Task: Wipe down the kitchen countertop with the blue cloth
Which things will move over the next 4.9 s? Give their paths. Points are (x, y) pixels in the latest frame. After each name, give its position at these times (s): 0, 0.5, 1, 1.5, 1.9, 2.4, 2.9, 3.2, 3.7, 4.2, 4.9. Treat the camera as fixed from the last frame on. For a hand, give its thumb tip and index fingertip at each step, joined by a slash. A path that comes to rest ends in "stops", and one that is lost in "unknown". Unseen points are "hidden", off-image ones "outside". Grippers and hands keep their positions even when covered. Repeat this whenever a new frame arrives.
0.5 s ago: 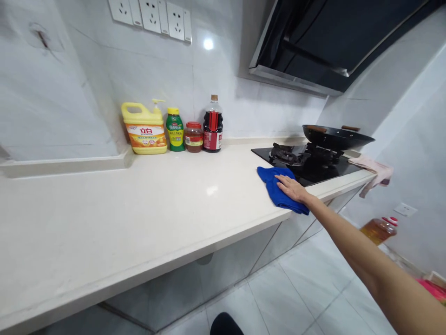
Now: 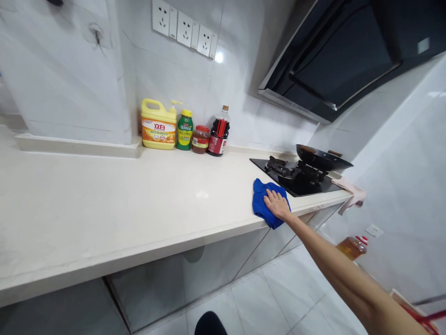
blue cloth: (270, 202) (212, 212) (100, 216) (82, 191) (80, 191) (52, 217) (62, 213) (64, 194) (9, 183) outside (116, 229)
right hand: (265, 197)/(267, 190) (203, 205)/(208, 192) (81, 211)/(99, 191) (68, 183)/(92, 176) (65, 183)/(87, 175) (56, 204)/(67, 187) (144, 194)/(138, 190) (144, 193)/(136, 190) (144, 194)/(136, 192) (143, 193)/(137, 193) (157, 177)/(148, 174)

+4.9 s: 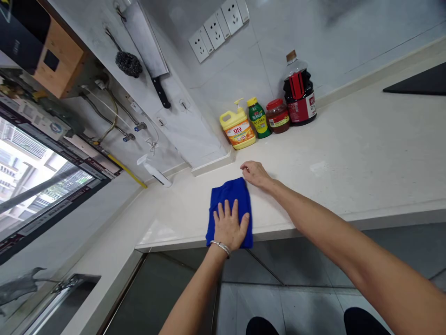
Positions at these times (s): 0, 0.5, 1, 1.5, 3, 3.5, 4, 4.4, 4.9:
blue cloth: (230, 213) (260, 210) (207, 212) hidden (258, 176) (263, 178) (252, 185) stops
left hand: (246, 215)/(235, 201) (281, 211)/(267, 193) (218, 212)/(216, 201) unknown
right hand: (245, 170)/(240, 169) (256, 165)/(251, 165) (261, 165)/(256, 166) (257, 169)/(254, 170) (252, 170)/(252, 169) (253, 171)/(253, 169) (209, 206)/(207, 207) outside/(204, 297) outside/(232, 319)

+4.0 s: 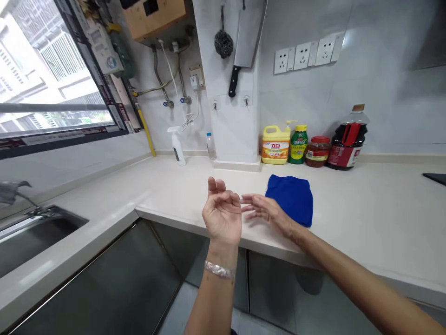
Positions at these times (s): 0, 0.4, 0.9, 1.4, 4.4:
blue cloth: (290, 198) (290, 198) (290, 198) (290, 198) (301, 224)
left hand: (224, 193)/(210, 181) (246, 231)/(231, 226) (328, 285)/(358, 310) (276, 229)/(289, 233) (225, 203)/(222, 207)
right hand: (253, 199)/(242, 200) outside/(230, 287) outside/(253, 321) outside/(226, 320) (284, 212)/(293, 202)

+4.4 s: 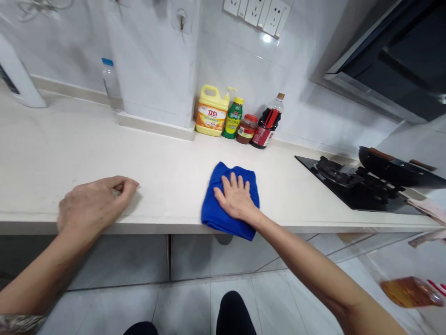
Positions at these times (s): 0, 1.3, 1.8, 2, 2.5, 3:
blue cloth: (231, 200) (269, 203) (334, 208) (329, 204) (244, 169) hidden
right hand: (214, 189)/(223, 178) (277, 230)/(274, 199) (339, 206)/(331, 197) (321, 193)/(325, 190) (232, 160)/(243, 156) unknown

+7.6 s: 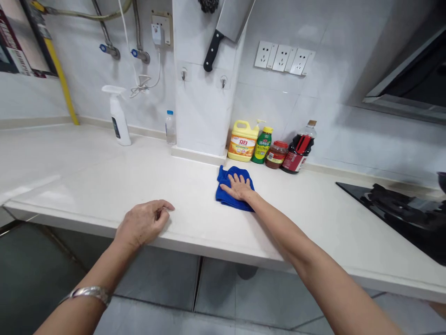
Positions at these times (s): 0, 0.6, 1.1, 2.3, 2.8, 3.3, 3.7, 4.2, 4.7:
blue cloth: (235, 188) (239, 215) (271, 209) (320, 225) (399, 247) (363, 249) (267, 223) (203, 197) (199, 200)
right hand: (220, 185)/(229, 175) (222, 210)/(232, 196) (258, 203)/(260, 191) (312, 223)/(307, 207) (388, 238)/(387, 228) (341, 235)/(353, 226) (247, 212)/(259, 199) (184, 192)/(201, 181) (182, 194)/(197, 182)

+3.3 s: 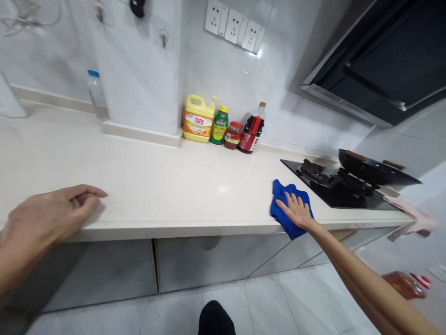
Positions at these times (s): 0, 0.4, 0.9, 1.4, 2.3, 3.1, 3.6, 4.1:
blue cloth: (291, 208) (219, 200) (149, 183) (143, 187) (159, 188) (163, 193) (152, 186) (154, 185)
left hand: (93, 196)/(98, 197) (93, 201)/(102, 200) (91, 203)/(101, 201) (86, 201)/(98, 192) (182, 201)/(182, 186) (159, 196)/(161, 187) (137, 181)/(144, 174) (180, 188)/(165, 171)
right hand: (277, 201)/(286, 193) (200, 193)/(213, 179) (121, 179)/(146, 165) (116, 181)/(141, 167) (192, 170)/(183, 164) (186, 182)/(181, 175) (204, 172)/(200, 170) (204, 175)/(199, 174)

